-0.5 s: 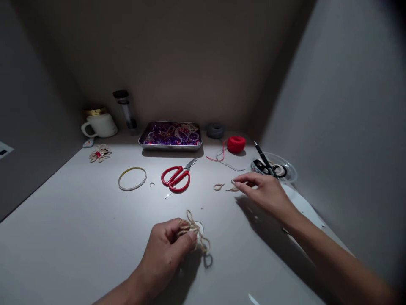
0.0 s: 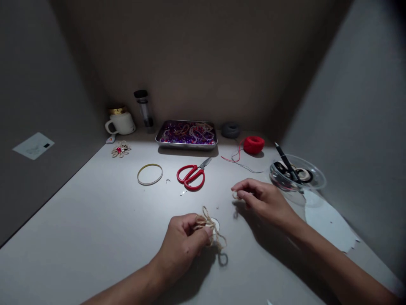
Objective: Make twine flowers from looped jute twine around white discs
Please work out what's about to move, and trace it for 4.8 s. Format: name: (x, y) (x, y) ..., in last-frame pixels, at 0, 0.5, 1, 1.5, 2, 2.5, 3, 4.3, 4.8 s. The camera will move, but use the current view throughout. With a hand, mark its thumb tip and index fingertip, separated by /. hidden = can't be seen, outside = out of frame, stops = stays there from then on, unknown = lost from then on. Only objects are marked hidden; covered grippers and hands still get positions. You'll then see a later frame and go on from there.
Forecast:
twine flower on white disc: (212, 228) (215, 236) (216, 235) (220, 259) (220, 254) (219, 242) (221, 246) (224, 238) (222, 254)
small jute twine loop: (235, 196) (252, 218) (252, 220) (240, 243) (238, 250) (239, 243) (238, 245) (236, 227) (230, 242)
jute twine loop with tail: (249, 212) (245, 242) (252, 273) stops
small jute twine loop: (252, 203) (250, 229) (247, 264) hidden hidden hidden hidden hidden hidden
left hand: (214, 229)/(207, 241) (215, 239)/(209, 250) (217, 239)/(211, 248) (220, 264)/(215, 266) (223, 257)/(215, 260) (218, 253)/(217, 253) (220, 258)/(219, 259) (221, 242)/(219, 247) (226, 264)/(220, 262)
right hand: (240, 192)/(234, 194) (244, 218)/(238, 211) (242, 218)/(236, 216) (233, 250)/(227, 240) (225, 257)/(226, 254) (228, 243)/(228, 241) (226, 249)/(231, 237) (229, 246)/(228, 222) (227, 262)/(222, 228)

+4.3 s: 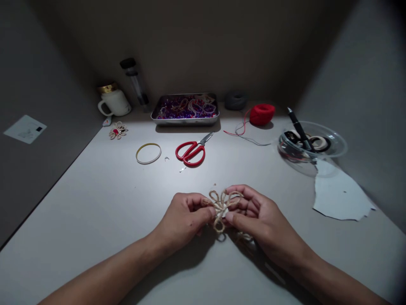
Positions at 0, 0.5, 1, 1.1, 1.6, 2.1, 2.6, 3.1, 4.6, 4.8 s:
twine flower on white disc: (221, 209) (220, 223) (218, 224) (217, 224) (218, 227) (217, 217) (221, 216) (224, 213) (209, 200) (207, 198)
small jute twine loop: (233, 198) (227, 213) (227, 215) (226, 225) (224, 230) (225, 209) (230, 203) (234, 201) (215, 185) (212, 182)
left hand: (218, 213)/(217, 218) (222, 232)/(216, 231) (216, 231)/(213, 230) (215, 230)/(214, 230) (213, 230)/(210, 230) (218, 222)/(213, 225) (229, 223)/(222, 226) (227, 224)/(223, 227) (207, 200)/(200, 214) (204, 198)/(198, 212)
right hand: (225, 216)/(226, 195) (224, 231)/(221, 201) (221, 230)/(222, 205) (219, 233)/(222, 205) (215, 237)/(223, 207) (224, 232)/(221, 209) (224, 216)/(227, 212) (227, 212)/(230, 208) (251, 191)/(250, 189) (263, 224)/(261, 229)

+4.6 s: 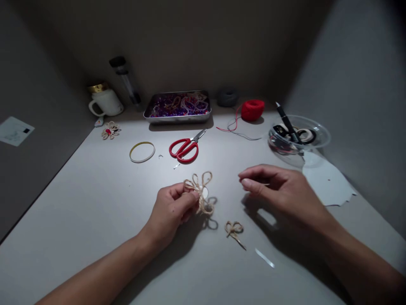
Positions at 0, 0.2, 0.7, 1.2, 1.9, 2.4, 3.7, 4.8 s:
twine flower on white disc: (202, 193) (200, 191) (202, 192) (202, 193) (210, 205) (212, 207) (201, 202) (198, 195)
small jute twine loop: (207, 179) (204, 176) (206, 177) (207, 178) (218, 191) (221, 194) (206, 189) (200, 181)
jute twine loop with tail: (233, 233) (233, 233) (226, 212) (236, 195) (223, 212) (219, 209) (211, 203) (207, 193)
small jute twine loop: (237, 227) (237, 227) (232, 215) (237, 213) hidden hidden hidden (218, 181)
left hand: (200, 194)/(193, 207) (197, 191)/(191, 205) (198, 193)/(193, 204) (200, 193)/(193, 207) (208, 206)/(204, 215) (209, 209)/(208, 216) (202, 205)/(195, 213) (200, 197)/(192, 209)
right hand: (241, 182)/(241, 181) (253, 212)/(251, 217) (238, 217)/(235, 226) (233, 193)/(241, 197) (222, 212)/(225, 214) (216, 211)/(225, 213) (224, 192)/(222, 197) (230, 197)/(223, 178)

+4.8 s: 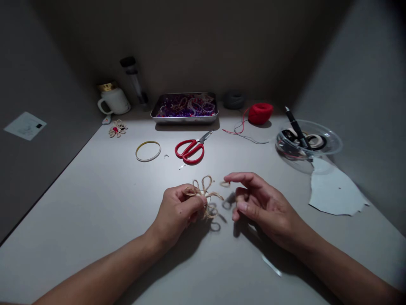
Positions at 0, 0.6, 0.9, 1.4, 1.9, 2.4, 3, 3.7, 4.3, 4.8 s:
twine flower on white disc: (204, 197) (205, 197) (205, 197) (205, 197) (208, 198) (215, 206) (215, 202) (216, 204) (216, 207) (211, 207)
small jute twine loop: (207, 183) (206, 182) (206, 183) (206, 183) (211, 185) (218, 193) (216, 188) (217, 188) (216, 193) (211, 192)
small jute twine loop: (225, 184) (245, 190) (248, 191) (246, 190) (247, 208) (235, 199) (231, 205) (229, 207) (226, 212) (224, 215)
left hand: (206, 200)/(198, 211) (205, 199)/(197, 209) (205, 199)/(197, 210) (205, 199)/(197, 210) (211, 199)/(205, 209) (216, 210)/(209, 217) (219, 207)/(214, 214) (221, 210)/(218, 221) (220, 214)/(217, 217) (208, 215)/(207, 219)
right hand: (238, 201)/(231, 181) (243, 190)/(240, 183) (243, 193)/(236, 178) (234, 194)/(228, 189) (232, 213)/(230, 212) (228, 196)/(225, 194) (219, 206)/(221, 205) (221, 207)/(223, 207) (219, 213)/(224, 215) (225, 202)/(219, 192)

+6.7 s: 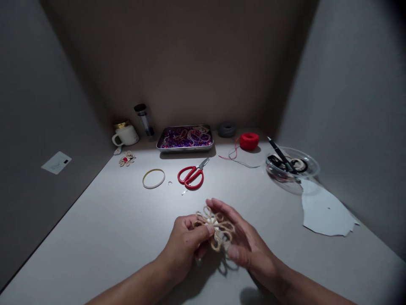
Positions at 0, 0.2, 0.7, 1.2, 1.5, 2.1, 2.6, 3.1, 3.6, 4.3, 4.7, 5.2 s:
twine flower on white disc: (214, 225) (215, 225) (216, 227) (221, 230) (221, 232) (220, 223) (220, 223) (220, 223) (220, 228) (218, 230) (218, 227) (218, 230)
left hand: (214, 228)/(211, 239) (214, 227)/(209, 238) (217, 229)/(211, 239) (229, 234)/(218, 246) (215, 216)/(213, 230) (199, 209)/(200, 205) (216, 224)/(212, 224) (212, 218)/(211, 236) (214, 230)/(211, 236) (216, 234)/(212, 237) (216, 235)/(213, 238) (214, 237)/(210, 241)
right hand: (232, 251)/(215, 202) (241, 216)/(236, 209) (231, 220)/(230, 213) (222, 230)/(224, 210) (221, 231)/(225, 210) (222, 220)/(229, 210) (222, 220)/(231, 211) (222, 220)/(232, 216) (223, 225)/(230, 221) (224, 230)/(224, 225) (219, 229)/(221, 216) (220, 232)/(223, 215)

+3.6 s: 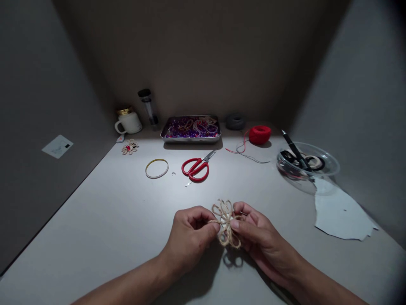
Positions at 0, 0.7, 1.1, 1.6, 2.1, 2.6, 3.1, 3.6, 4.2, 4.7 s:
twine flower on white disc: (226, 224) (224, 225) (224, 222) (223, 226) (223, 225) (224, 231) (222, 232) (224, 231) (225, 233) (227, 229)
left hand: (220, 226)/(216, 231) (221, 229)/(218, 232) (221, 230)/(218, 233) (219, 232)/(215, 236) (221, 231)/(215, 234) (222, 238)/(218, 239) (220, 240)/(219, 243) (224, 239)/(220, 241) (225, 241)/(222, 244) (227, 236)/(223, 240)
right hand: (230, 221)/(237, 217) (232, 227)/(231, 221) (226, 225)/(227, 211) (227, 228)/(229, 211) (226, 227)/(231, 213) (225, 231)/(231, 216) (225, 232)/(225, 220) (228, 239)/(227, 213) (230, 244)/(229, 222) (231, 234)/(233, 211)

